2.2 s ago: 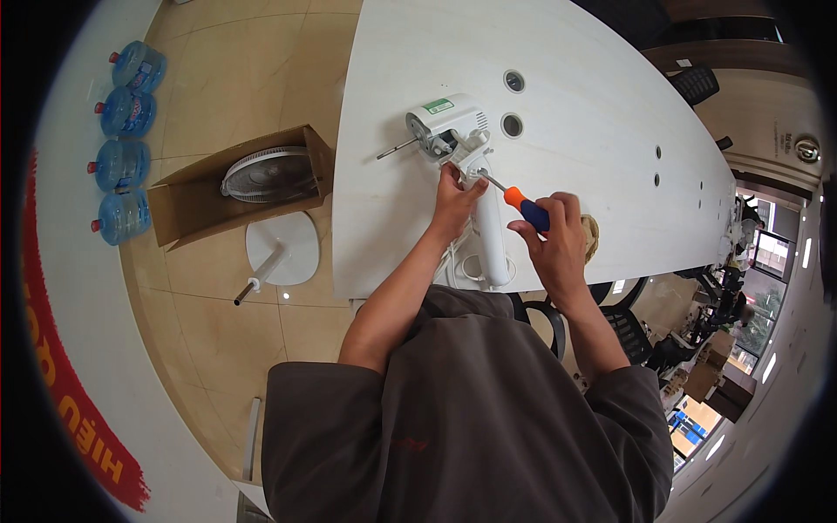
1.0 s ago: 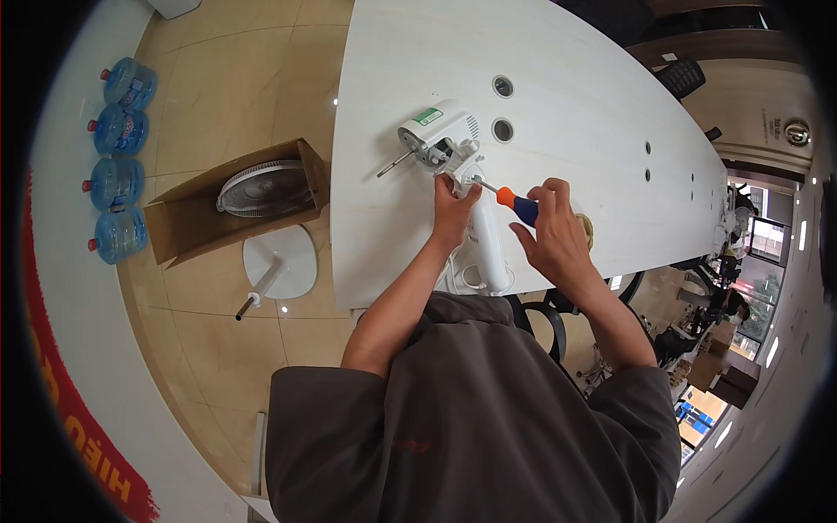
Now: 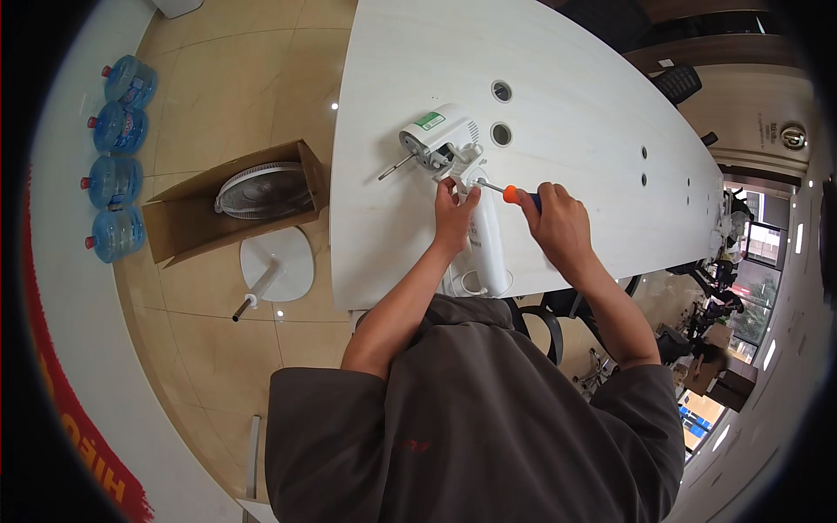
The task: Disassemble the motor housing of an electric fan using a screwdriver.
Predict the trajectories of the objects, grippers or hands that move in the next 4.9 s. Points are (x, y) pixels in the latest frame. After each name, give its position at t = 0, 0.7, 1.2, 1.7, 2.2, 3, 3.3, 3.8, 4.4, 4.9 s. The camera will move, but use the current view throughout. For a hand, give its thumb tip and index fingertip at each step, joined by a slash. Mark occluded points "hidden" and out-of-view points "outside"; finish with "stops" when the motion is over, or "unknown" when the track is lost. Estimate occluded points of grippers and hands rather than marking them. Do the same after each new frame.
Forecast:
orange and blue screwdriver: (511, 195) (515, 192) (515, 192) (517, 190) (514, 191) (518, 187) (515, 188) (539, 170) stops
left hand: (477, 187)/(463, 175) (477, 184)/(461, 173) (476, 184)/(461, 172) (475, 183)/(460, 171) (475, 184)/(459, 173) (475, 186)/(460, 175) (480, 185)/(460, 176) (487, 193)/(460, 185) (501, 191)/(467, 185) (500, 194)/(469, 186)
right hand: (519, 203)/(540, 195) (532, 207)/(544, 193) (530, 212)/(543, 196) (535, 210)/(548, 194) (532, 208)/(545, 190) (531, 196)/(552, 177) (529, 195)/(545, 190) (552, 149)/(557, 159) (542, 150)/(542, 147) (544, 163)/(543, 161)

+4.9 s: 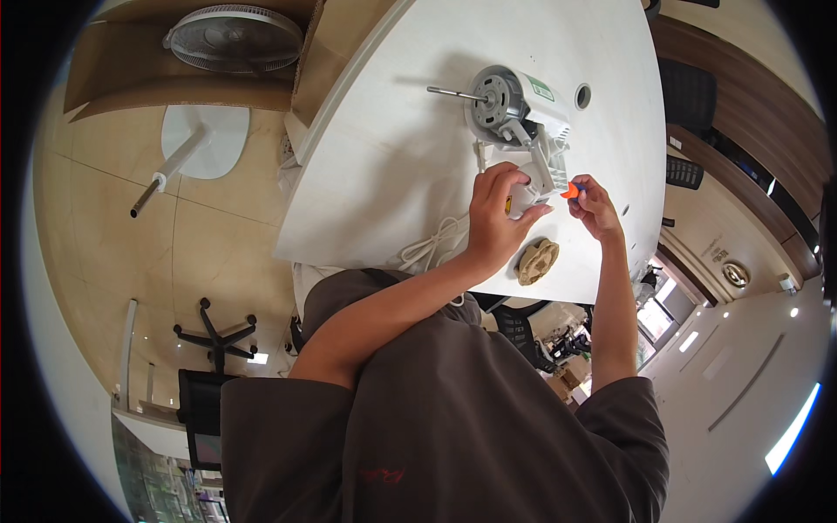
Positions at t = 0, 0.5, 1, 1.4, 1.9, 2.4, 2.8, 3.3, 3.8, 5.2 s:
white fan motor head with neck column: (536, 158) (536, 158) (534, 157) (535, 155) (536, 157) (504, 159) (489, 149) (494, 141) (494, 135) (496, 125)
orange and blue screwdriver: (572, 191) (572, 196) (570, 196) (573, 190) (573, 201) (575, 199) (612, 243) (605, 264) (596, 260) hidden
left hand: (546, 209)/(524, 182) (546, 211)/(515, 177) (547, 210)/(513, 175) (547, 211)/(513, 176) (545, 208)/(512, 176) (523, 208)/(490, 165) (501, 193)/(484, 160) (504, 193)/(495, 142) (506, 187)/(474, 125) (508, 178)/(491, 125)
right hand: (581, 190)/(576, 183) (580, 198)/(576, 185) (588, 187)/(576, 185) (584, 191)/(577, 182) (577, 181)/(564, 197) (577, 209)/(583, 194) (581, 239)/(605, 223) (565, 248)/(588, 242) (560, 232)/(580, 220) (553, 225)/(562, 216)

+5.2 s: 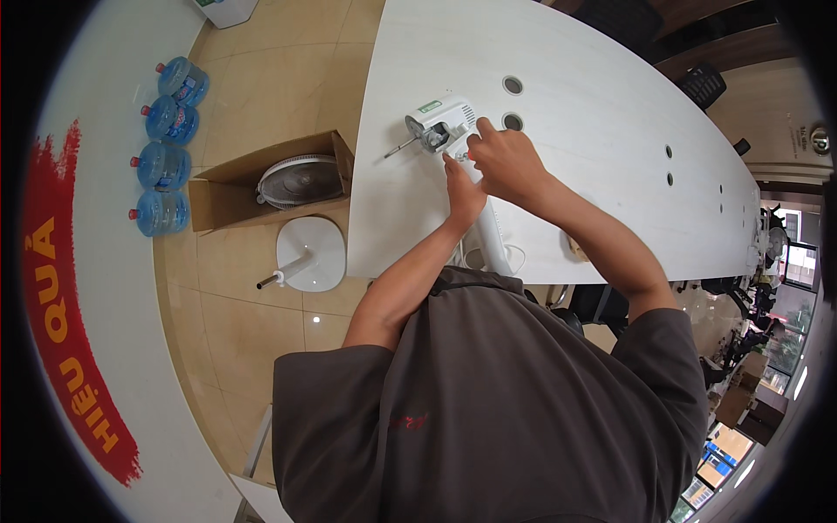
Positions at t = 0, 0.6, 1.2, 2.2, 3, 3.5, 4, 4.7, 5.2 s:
white fan motor head with neck column: (454, 145) (450, 156) (443, 160) (467, 152) (498, 122) (543, 136) (548, 138) (542, 151) (530, 148)
left hand: (490, 174)/(451, 147) (482, 182)/(435, 155) (474, 186)/(432, 160) (495, 190)/(455, 163) (490, 178)/(478, 130) (515, 197)/(520, 146) (524, 193)/(530, 142) (520, 193)/(529, 149) (510, 189)/(522, 153)
right hand: (491, 166)/(488, 155) (540, 205)/(541, 207) (475, 123)/(497, 99) (421, 97)/(433, 105) (570, 40)/(544, 55) (638, 84)/(605, 82) (617, 70)/(608, 80) (589, 75)/(589, 87) (570, 72)/(568, 83)

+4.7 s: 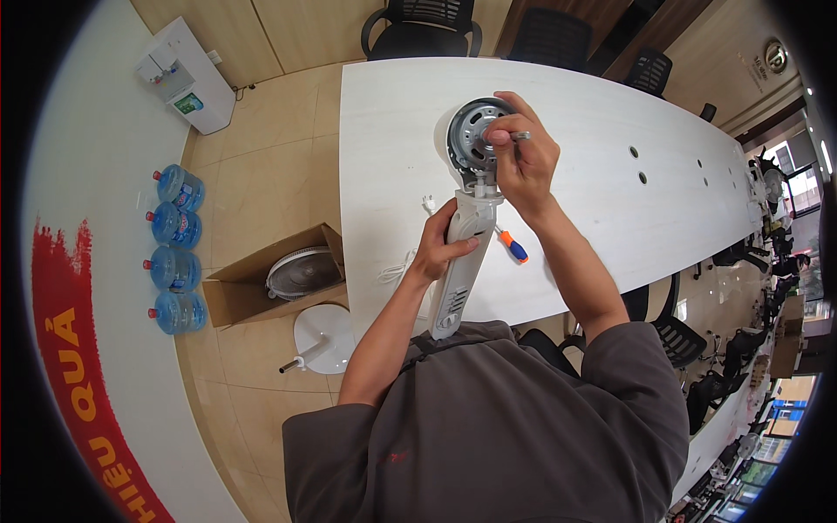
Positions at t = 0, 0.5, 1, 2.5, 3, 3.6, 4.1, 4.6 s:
white fan motor head with neck column: (477, 203) (471, 202) (466, 205) (458, 212) (464, 224) (452, 238) (436, 243) (429, 248)
left hand: (474, 244)/(476, 203) (468, 243)/(474, 207) (469, 243)/(468, 205) (475, 252)/(463, 219) (408, 200)/(444, 177) (395, 222)/(423, 193) (378, 237)/(392, 204) (362, 254)/(372, 205)
right hand: (489, 125)/(494, 135) (480, 127)/(482, 137) (466, 152)/(473, 146) (454, 124)/(425, 140) (472, 142)/(432, 153) (507, 172)/(458, 172) (435, 286)/(439, 233) (433, 288)/(432, 241)

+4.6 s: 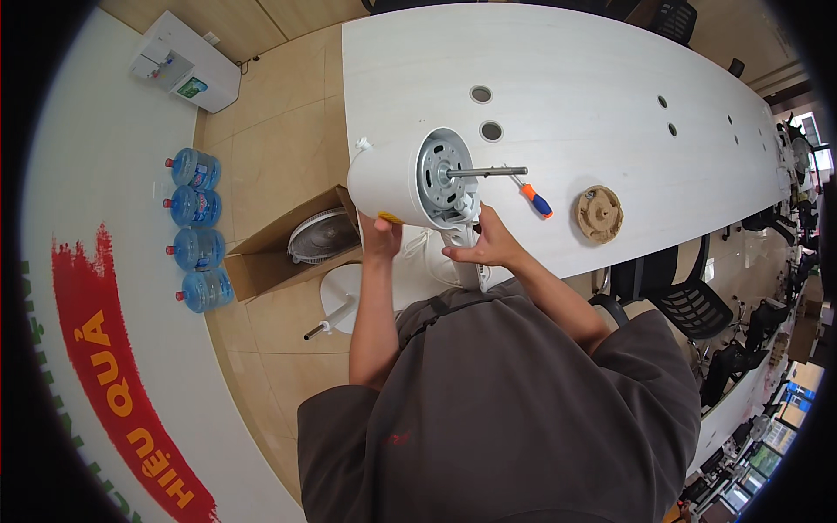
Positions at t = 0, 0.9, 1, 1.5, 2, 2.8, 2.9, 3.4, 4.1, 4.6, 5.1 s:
white fan motor head with neck column: (441, 209) (440, 213) (439, 213) (433, 219) (442, 161) (441, 99) (440, 106) (483, 133) (475, 146) (480, 162) (481, 156)
left hand: (367, 222)/(378, 167) (396, 219)/(377, 148) (398, 220)/(375, 150) (386, 233)/(369, 149) (361, 214)/(379, 154) (469, 217)/(453, 173) (472, 228)/(458, 182) (486, 244)/(472, 195) (480, 262)/(474, 212) (483, 270)/(486, 232) (481, 271)/(491, 236)
right hand: (447, 252)/(444, 201) (444, 253)/(444, 204) (443, 252)/(443, 204) (439, 258)/(437, 210) (434, 215)/(434, 156) (438, 142)/(449, 77) (470, 134)/(489, 64) (571, 1)/outside (557, 36)/outside (535, 32)/outside (480, 48)/outside

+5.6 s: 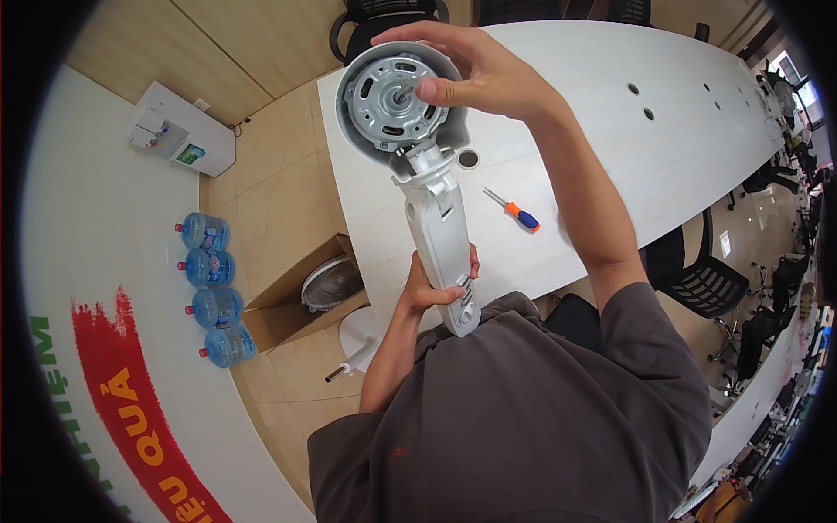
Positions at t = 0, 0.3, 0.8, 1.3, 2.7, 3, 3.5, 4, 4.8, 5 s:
white fan motor head with neck column: (426, 177) (427, 175) (422, 172) (424, 176) (414, 170) (442, 159) (476, 167) (450, 218) (436, 237) (438, 237)
right hand: (413, 110)/(383, 46) (421, 84)/(392, 47) (425, 56)/(390, 73) (430, 66)/(396, 80) (427, 125)/(399, 96) (464, 106)/(429, 94) (489, 119)/(459, 103) (473, 171)/(437, 156) (478, 224)/(435, 176) (478, 219)/(441, 178)

